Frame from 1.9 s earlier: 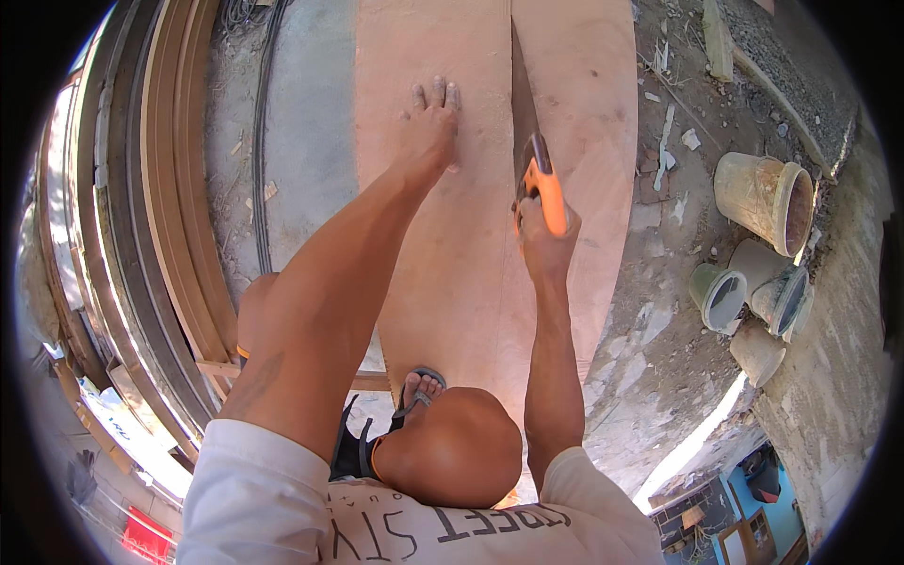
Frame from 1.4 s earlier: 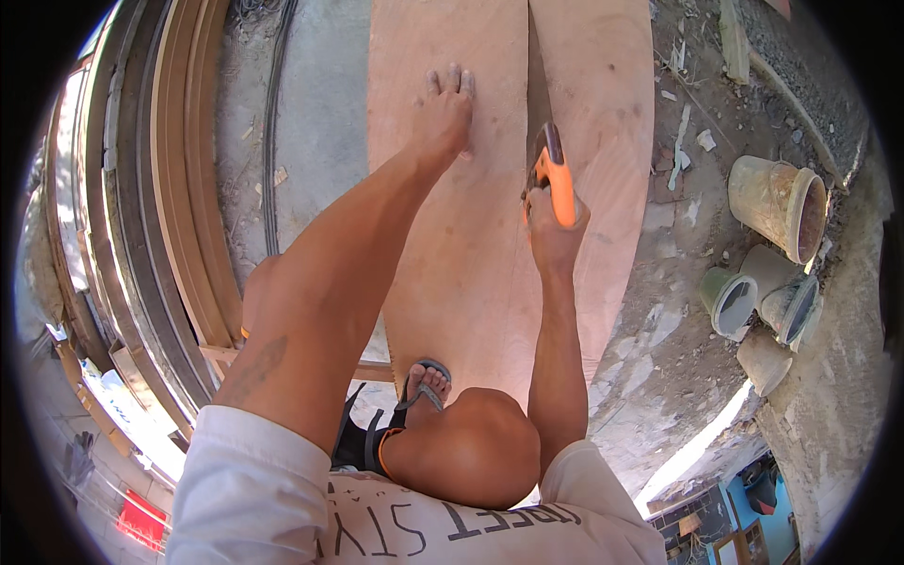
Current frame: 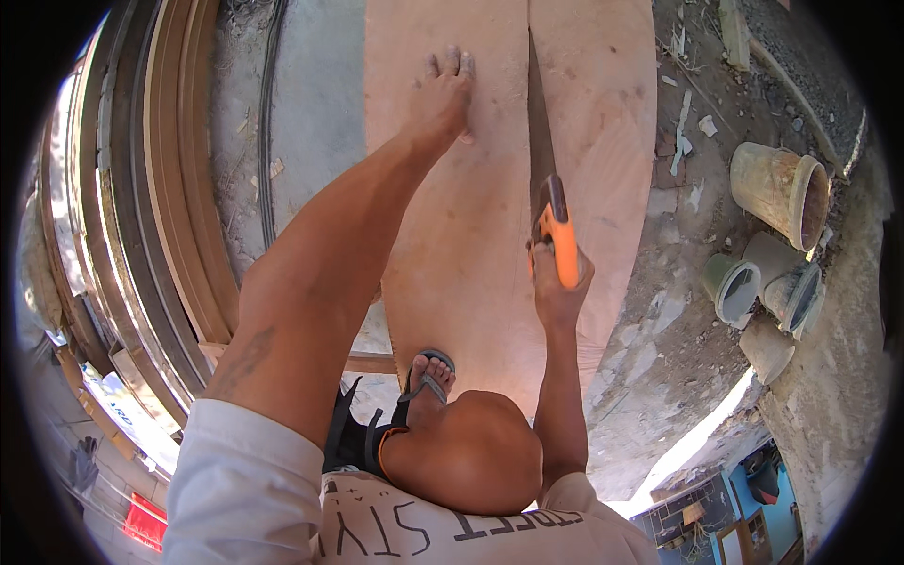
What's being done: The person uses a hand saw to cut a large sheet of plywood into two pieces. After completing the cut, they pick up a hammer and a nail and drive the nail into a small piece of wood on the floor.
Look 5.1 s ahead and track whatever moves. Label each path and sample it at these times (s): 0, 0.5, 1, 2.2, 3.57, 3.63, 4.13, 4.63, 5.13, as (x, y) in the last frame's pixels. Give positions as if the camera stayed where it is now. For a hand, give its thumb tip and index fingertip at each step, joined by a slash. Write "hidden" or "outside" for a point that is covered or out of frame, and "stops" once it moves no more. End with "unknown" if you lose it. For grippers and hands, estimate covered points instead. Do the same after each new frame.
hand saw with orange handle: (545, 172) (549, 138) (549, 130) (531, 292) (530, 239) (528, 272) (527, 190) (527, 195) (534, 223)
large plywood sheet: (506, 153) (506, 153) (506, 153) (506, 153) (506, 153) (506, 153) (506, 153) (506, 153) (481, 261)
left hand: (458, 134)/(464, 54) (459, 131)/(467, 50) (456, 133)/(464, 50) (449, 132)/(455, 53) (450, 128)/(454, 52) (450, 130)/(454, 53) (445, 142)/(447, 57) (450, 136)/(437, 57) (377, 138)/(372, 161)
right hand: (540, 266)/(537, 257) (538, 237)/(535, 231) (536, 230)/(532, 225) (521, 364)/(524, 340) (524, 285)/(521, 282) (521, 352)/(522, 337) (514, 249)/(514, 238) (510, 240)/(514, 230) (515, 240)/(517, 230)

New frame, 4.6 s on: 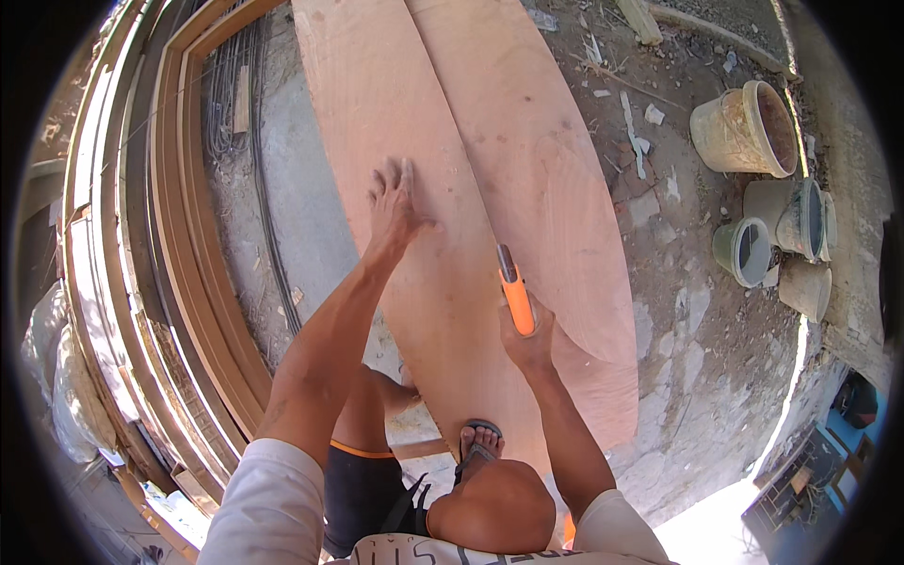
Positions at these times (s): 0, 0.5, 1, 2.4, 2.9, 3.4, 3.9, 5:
hand saw with orange handle: (504, 257) (518, 280) (518, 255) (507, 272) (495, 205) (514, 229) (514, 239) (529, 330)
large plywood sheet: (466, 191) (479, 334) (467, 325) (477, 329) stops
left hand: (428, 228)/(392, 162) (367, 249)/(372, 269) (366, 219)/(345, 237) (443, 290)/(431, 243) unknown
right hand: (503, 301)/(504, 292) (506, 300)/(506, 291) (496, 257)/(496, 240) (476, 226)/(485, 221) (509, 234)/(508, 251) (537, 269)/(535, 294) (544, 286)/(538, 305) (564, 389)/(556, 377)

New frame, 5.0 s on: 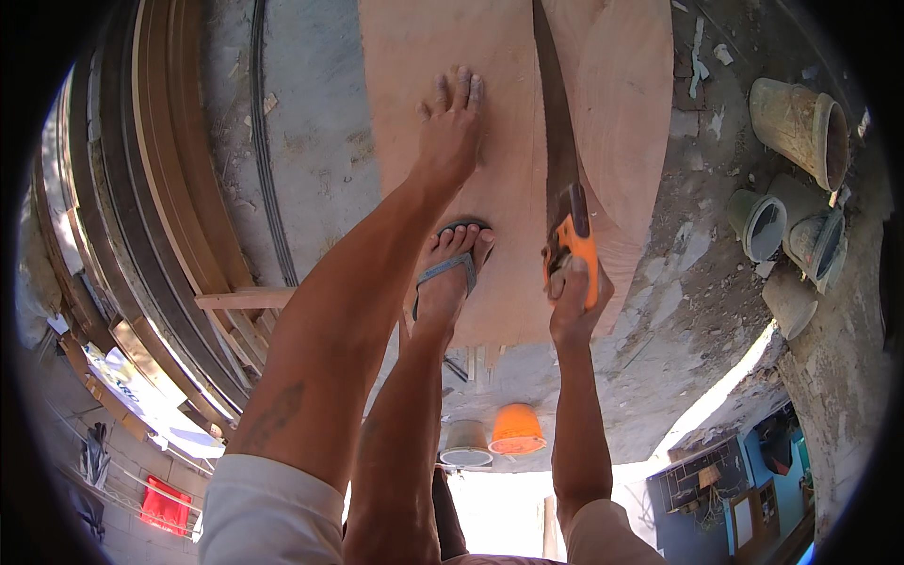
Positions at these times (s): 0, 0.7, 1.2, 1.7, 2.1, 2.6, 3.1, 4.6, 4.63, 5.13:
hand saw with orange handle: (565, 172) (581, 158) (585, 124) (575, 116) (579, 211) (580, 189) (568, 170) (574, 127) (580, 118) (581, 133)
right hand: (588, 255)/(573, 242) (596, 219)/(578, 240) (603, 181)/(586, 206) (601, 191)/(585, 217) (592, 277)/(575, 277) (590, 256)/(569, 268) (577, 235)/(563, 235) (585, 209)/(571, 228) (588, 180)/(575, 203) (587, 183)/(572, 210)

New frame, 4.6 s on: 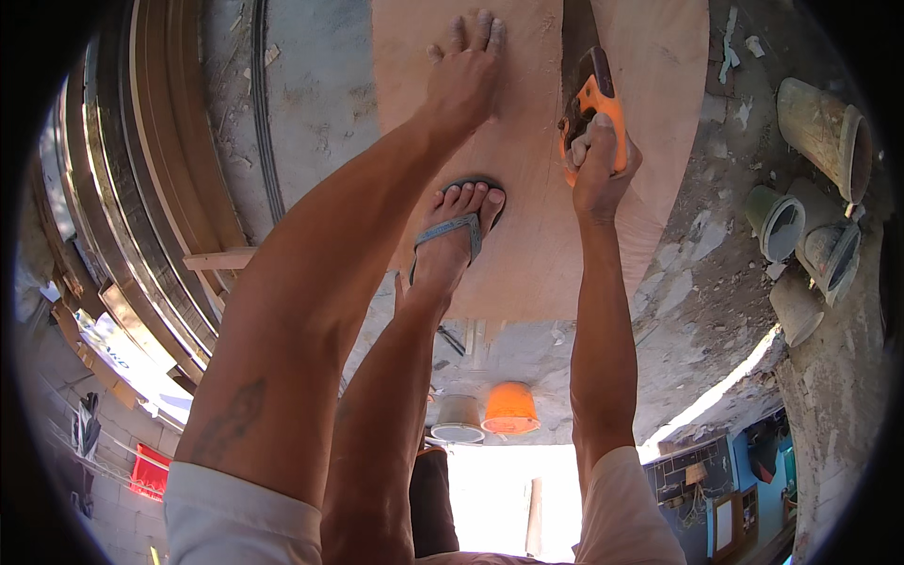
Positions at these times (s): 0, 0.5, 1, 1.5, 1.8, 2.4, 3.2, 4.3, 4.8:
hand saw with orange handle: (589, 71) (590, 85) (581, 126) (587, 198) (582, 93) (574, 162) (586, 114) (564, 155) (555, 195)
left hand: (483, 104)/(496, 22) (489, 102)/(497, 26) (481, 108)/(492, 27) (473, 111)/(485, 30) (482, 103)/(499, 25) (476, 101)/(479, 23) (488, 103)/(493, 20) (466, 73)/(471, 17) (458, 80)/(461, 17)
right hand: (599, 135)/(585, 162) (598, 139)/(582, 168) (592, 201)/(571, 197) (604, 271)/(587, 299) (588, 145)/(572, 166) (596, 250)/(574, 272) (600, 172)/(584, 205) (574, 220)/(562, 251) (562, 270)/(551, 293)

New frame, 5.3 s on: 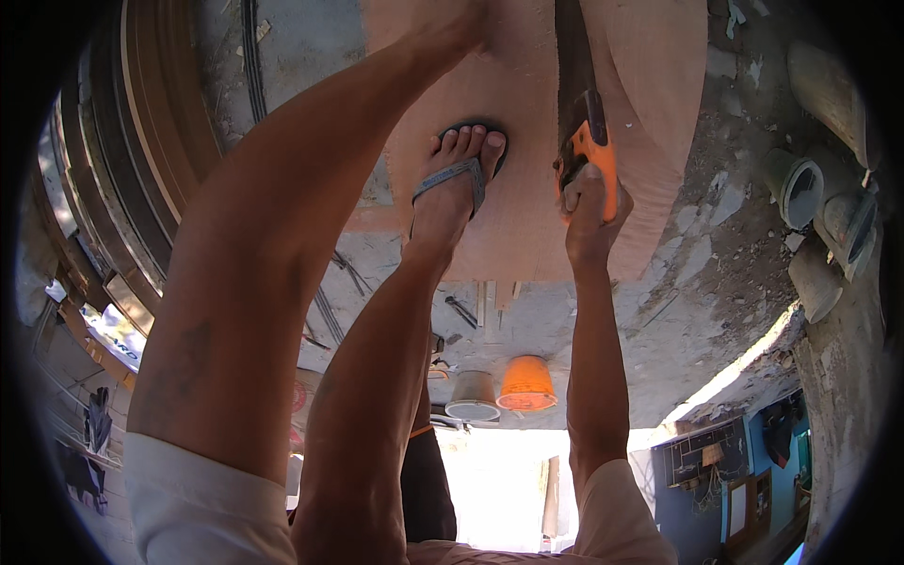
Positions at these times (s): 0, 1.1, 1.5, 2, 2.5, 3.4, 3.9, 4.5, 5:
hand saw with orange handle: (581, 99) (593, 243) (578, 170) (583, 189) (577, 217) (569, 123) (562, 140) (556, 36) (590, 42)
large plywood sheet: (534, 64) (534, 64) (534, 64) (534, 64) (534, 64) (534, 64) outside outside (565, 49)
left hand: (471, 38)/outside (507, 43)/outside (463, 35)/outside (474, 26)/outside (472, 41)/outside (465, 32)/outside (428, 75)/(363, 60) (372, 33)/(361, 51) (498, 43)/outside
right hand: (591, 165)/(580, 198) (595, 346)/(580, 323) (590, 262)/(569, 273) (595, 278)/(574, 278) (588, 280)/(575, 299) (580, 191)/(566, 211) (550, 181)/(549, 173) (544, 76)/(542, 90) (593, 69)/(580, 98)

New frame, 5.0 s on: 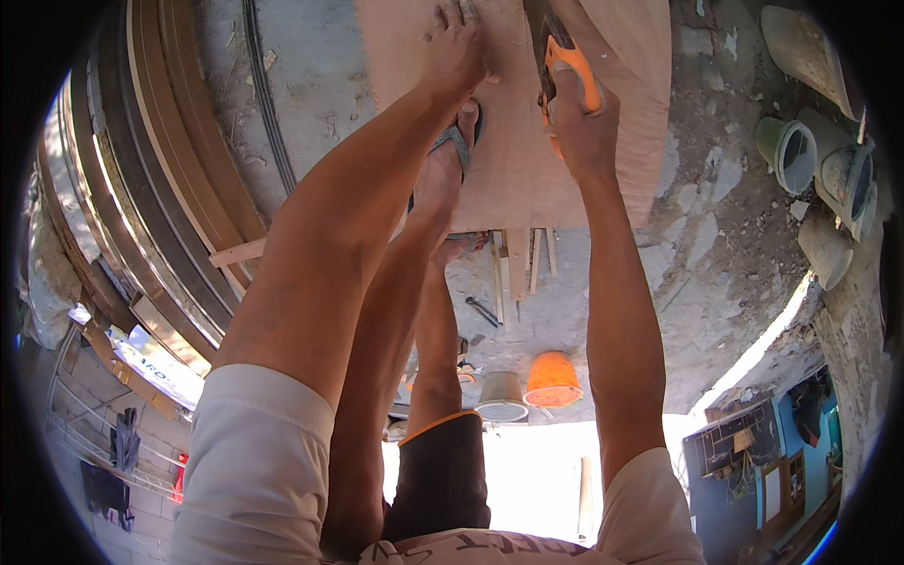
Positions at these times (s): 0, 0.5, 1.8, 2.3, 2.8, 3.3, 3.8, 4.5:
hand saw with orange handle: (551, 42) (570, 73) (590, 156) (596, 162) (596, 166) (591, 171) (590, 176) (575, 114)
left hand: (480, 55)/outside (497, 77)/(475, 4) (473, 77)/(466, 25) (471, 79)/(470, 30) (473, 77)/(470, 28) (473, 80)/(468, 28) (471, 72)/(470, 25) (473, 70)/(465, 23)
right hand: (558, 65)/(552, 92) (586, 122)/(576, 151) (607, 236)/(591, 243) (619, 247)/(600, 254) (615, 241)/(595, 236) (612, 247)/(590, 245) (609, 249)/(591, 255) (584, 176)/(571, 189)

